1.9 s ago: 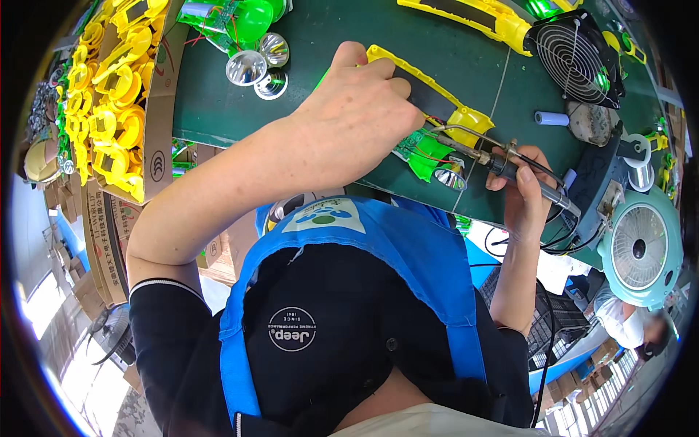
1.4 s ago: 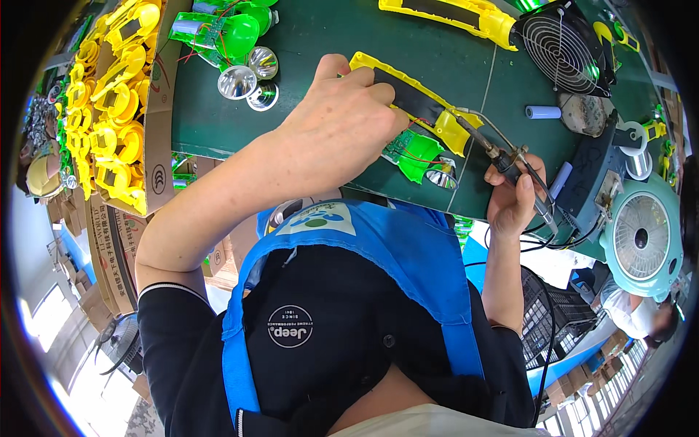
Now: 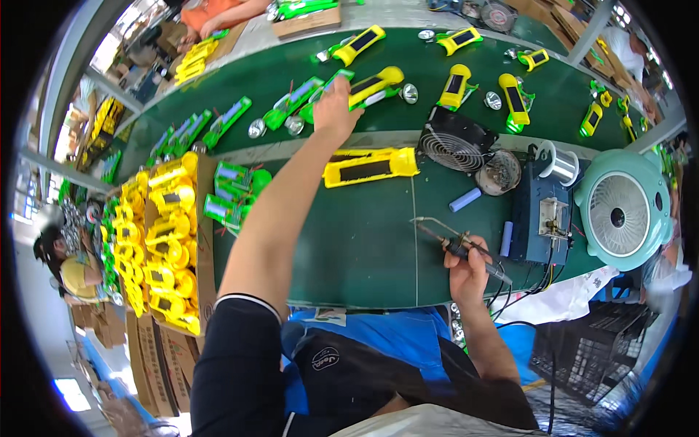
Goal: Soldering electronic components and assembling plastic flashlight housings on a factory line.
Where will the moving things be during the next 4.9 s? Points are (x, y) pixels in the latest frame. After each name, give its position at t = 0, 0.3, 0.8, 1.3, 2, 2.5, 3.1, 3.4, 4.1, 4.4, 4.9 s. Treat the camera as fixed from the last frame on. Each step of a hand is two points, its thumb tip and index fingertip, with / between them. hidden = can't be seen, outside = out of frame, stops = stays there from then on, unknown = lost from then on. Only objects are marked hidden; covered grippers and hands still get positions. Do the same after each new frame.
soldering iron: (459, 248) (458, 250) (462, 240) (408, 180) (397, 221) (388, 227) (427, 185) (408, 170) (392, 173) (489, 208) (458, 252)
yellow housing with solar panel: (369, 170) (369, 170) (369, 170) (367, 184) (367, 226) (368, 237) (361, 206) (361, 201) (385, 210) (371, 217) (371, 217)
green housing with battery and reflector: (293, 101) (293, 101) (293, 101) (293, 101) (297, 109) (282, 114) (339, 263) (339, 263) (339, 263) (352, 276) (359, 251)
yellow housing with solar panel: (366, 155) (366, 155) (366, 155) (366, 155) (366, 155) (366, 155) (344, 181) (337, 189) stops
left hand: (359, 115)/(346, 91) (388, 83)/(398, 57) outside (344, 208)/(349, 197) (347, 104)/(340, 81) (295, 118)/(293, 90) (338, 224)/(342, 201) (333, 225)/(336, 215) (370, 228)/(365, 224) (352, 287)/(360, 258) (360, 273)/(367, 265)
right hand: (475, 249)/(464, 243) (475, 252)/(464, 247) (477, 245)/(469, 235) (394, 184)/(404, 165) (381, 232)/(385, 214) (380, 228)/(382, 217) (416, 194)/(425, 172) (393, 177)/(401, 154) (381, 184)/(380, 162) (478, 227)/(496, 192) (471, 256)/(465, 248)

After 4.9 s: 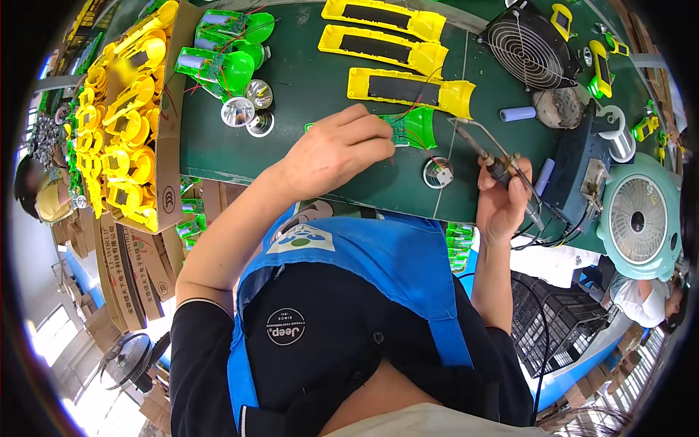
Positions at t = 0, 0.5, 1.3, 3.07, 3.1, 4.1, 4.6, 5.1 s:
soldering iron: (499, 170) (465, 169) (460, 171) (472, 95) (468, 93) (474, 133) (470, 135) (483, 140)
yellow housing with solar panel: (407, 91) (407, 91) (407, 91) (425, 93) (429, 96) (416, 119) stops
green housing with battery and reflector: (393, 129) (390, 125) (391, 126) (356, 146) stops
left hand: (374, 160)/(388, 150) (373, 140)/(378, 132) (374, 138)/(377, 132) (401, 105)/(396, 94) (414, 102)/(410, 90) (380, 106)/(375, 102) stops
right hand: (517, 181)/(507, 168) (476, 169)/(479, 165) (468, 177)/(476, 169) (460, 116)/(486, 97) (450, 108)/(475, 89) (473, 125)/(471, 124) (467, 131)/(469, 125) (496, 141)/(493, 137)

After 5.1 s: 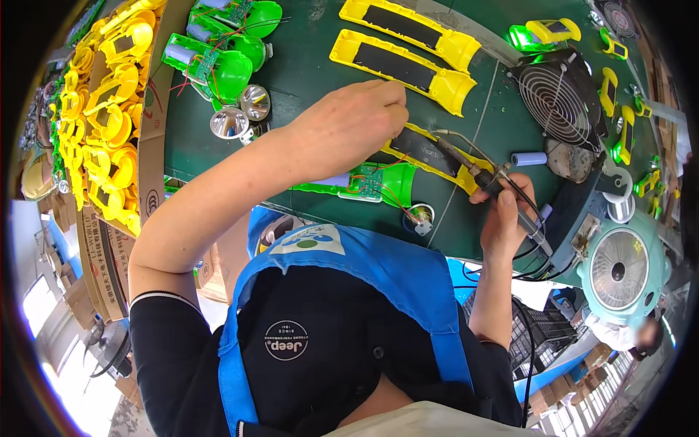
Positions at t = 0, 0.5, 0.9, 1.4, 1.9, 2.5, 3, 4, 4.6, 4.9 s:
soldering iron: (490, 184) (487, 181) (514, 163) (496, 162) (492, 187) (489, 187) (477, 172) (486, 172) (496, 165) (490, 192)
yellow housing with solar panel: (426, 153) (427, 151) (433, 152) (406, 152) (398, 147) (397, 147) (400, 148) (401, 148) (394, 145) (396, 146)
green housing with battery and reflector: (356, 181) (356, 181) (371, 183) (389, 188) (382, 181) (382, 181) (382, 181) (382, 181) (382, 181) (390, 181)
left hand: (388, 131)/(386, 126) (390, 130)/(388, 126) (392, 160)/(391, 153) (405, 158)/(410, 156) (402, 154)/(401, 154) (398, 158)/(403, 154) (399, 154)/(402, 153) (405, 151)/(400, 150) (290, 213)/(304, 208) (368, 191)/(370, 192)
right hand: (504, 190)/(500, 179) (503, 194)/(503, 178) (523, 185)/(530, 167) (514, 185)/(509, 161) (501, 184)/(495, 177) (493, 187)/(495, 180) (467, 198)/(487, 176) (493, 195)/(501, 175) (506, 182)/(510, 164) (509, 207)/(502, 185)

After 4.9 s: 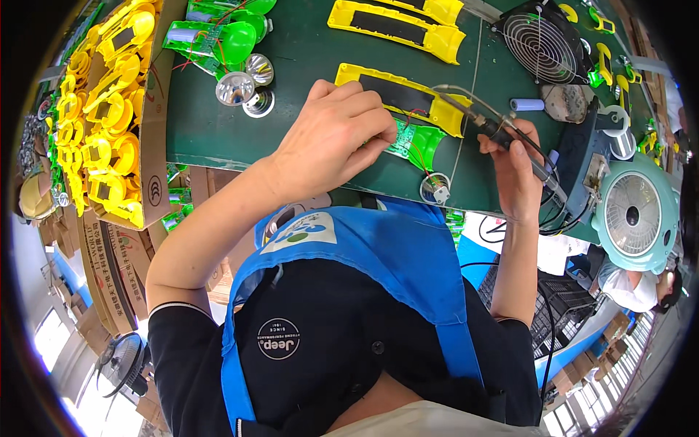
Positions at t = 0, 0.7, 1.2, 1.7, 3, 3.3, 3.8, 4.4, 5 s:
soldering iron: (497, 133) (476, 151) (473, 155) (498, 133) (490, 126) (493, 125) (501, 117) (531, 112) (474, 156)
yellow housing with solar panel: (400, 96) (400, 96) (400, 96) (400, 96) outside outside outside hidden hidden
green housing with battery and reflector: (398, 138) (396, 138) (397, 141) (398, 138) outside outside outside outside hidden
yellow housing with solar panel: (393, 28) (393, 28) (393, 28) (393, 28) (420, 95) (429, 92) (427, 92) (414, 63) (414, 63)
green housing with battery and reflector: hidden hidden hidden hidden outside outside outside (381, 102) (398, 109)
left hand: (378, 142)/(381, 139) (379, 143)/(383, 138) (381, 143)/(385, 139) (381, 142)/(385, 138) outside outside outside (374, 133)/(383, 81) (391, 108)/(396, 105)
right hand: (518, 143)/(507, 127) (490, 143)/(484, 138) (485, 154)/(482, 146) (514, 136)/(506, 122) (466, 125)/(495, 113) (478, 124)/(495, 114) (488, 122)/(505, 110) (513, 127)/(541, 102) (486, 161)/(486, 153)

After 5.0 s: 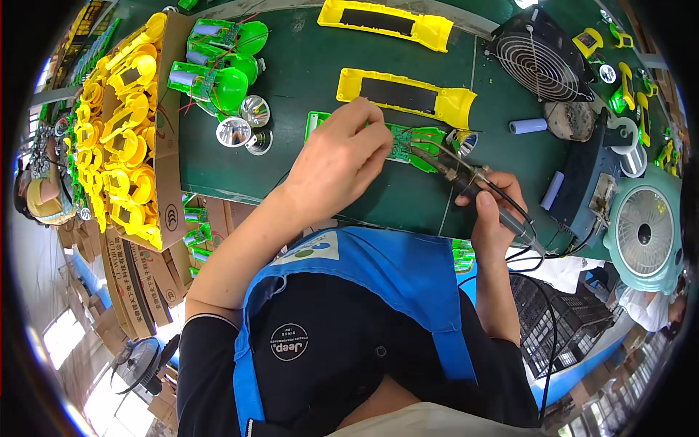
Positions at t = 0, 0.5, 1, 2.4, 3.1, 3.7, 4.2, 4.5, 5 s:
soldering iron: (470, 186) (463, 187) (475, 184) (463, 106) (476, 143) (475, 146) (480, 149) (479, 147) (509, 126)
yellow housing with solar panel: (403, 96) (403, 96) (403, 96) (417, 99) (412, 123) (413, 125) (416, 123) (418, 123) (427, 126)
green housing with battery and reflector: (391, 142) (394, 144) (394, 144) (357, 156) stops
left hand: (381, 145)/(384, 143) (379, 146)/(380, 142) (377, 144)/(378, 140) (402, 104)/(405, 100) (375, 106)/(375, 106) (376, 105)/(376, 107) (376, 104)/(372, 105) (375, 103)/(371, 106) (387, 147)/(392, 142)
right hand: (481, 191)/(483, 182) (472, 192)/(478, 183) (485, 190)/(490, 182) (442, 113)/(460, 94) (477, 133)/(475, 130) (473, 140)/(473, 136) (490, 154)/(491, 144) (492, 154)/(493, 144) (521, 140)/(524, 126)

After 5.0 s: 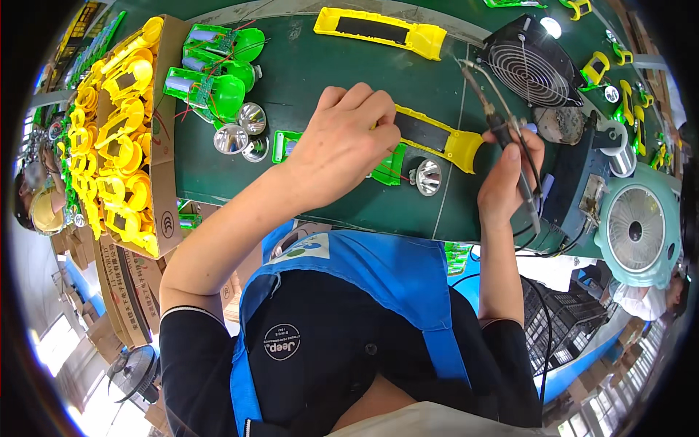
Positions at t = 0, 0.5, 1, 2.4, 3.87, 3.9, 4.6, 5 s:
soldering iron: (500, 131) (488, 141) (481, 168) (470, 153) (454, 184) (454, 184) (469, 178) (505, 146)
yellow housing with solar panel: (421, 133) (400, 138) (396, 140) (395, 137) (390, 131) stops
green housing with battery and reflector: (355, 160) (373, 167) (375, 169) (375, 169) (375, 178) stops
left hand: (381, 154)/(387, 149) (398, 144)/(399, 142) (395, 146)/(399, 142) (396, 147)/(393, 144) (358, 175)/(358, 172) (358, 174)/(358, 172) (356, 172)/(358, 172) (363, 169)/(375, 153)
right hand: (511, 145)/(515, 131) (506, 155)/(497, 138) (487, 165)/(485, 158) (472, 172)/(479, 154) (463, 178)/(461, 169) (462, 179)/(460, 170) (488, 180)/(480, 165) (518, 165)/(516, 140)

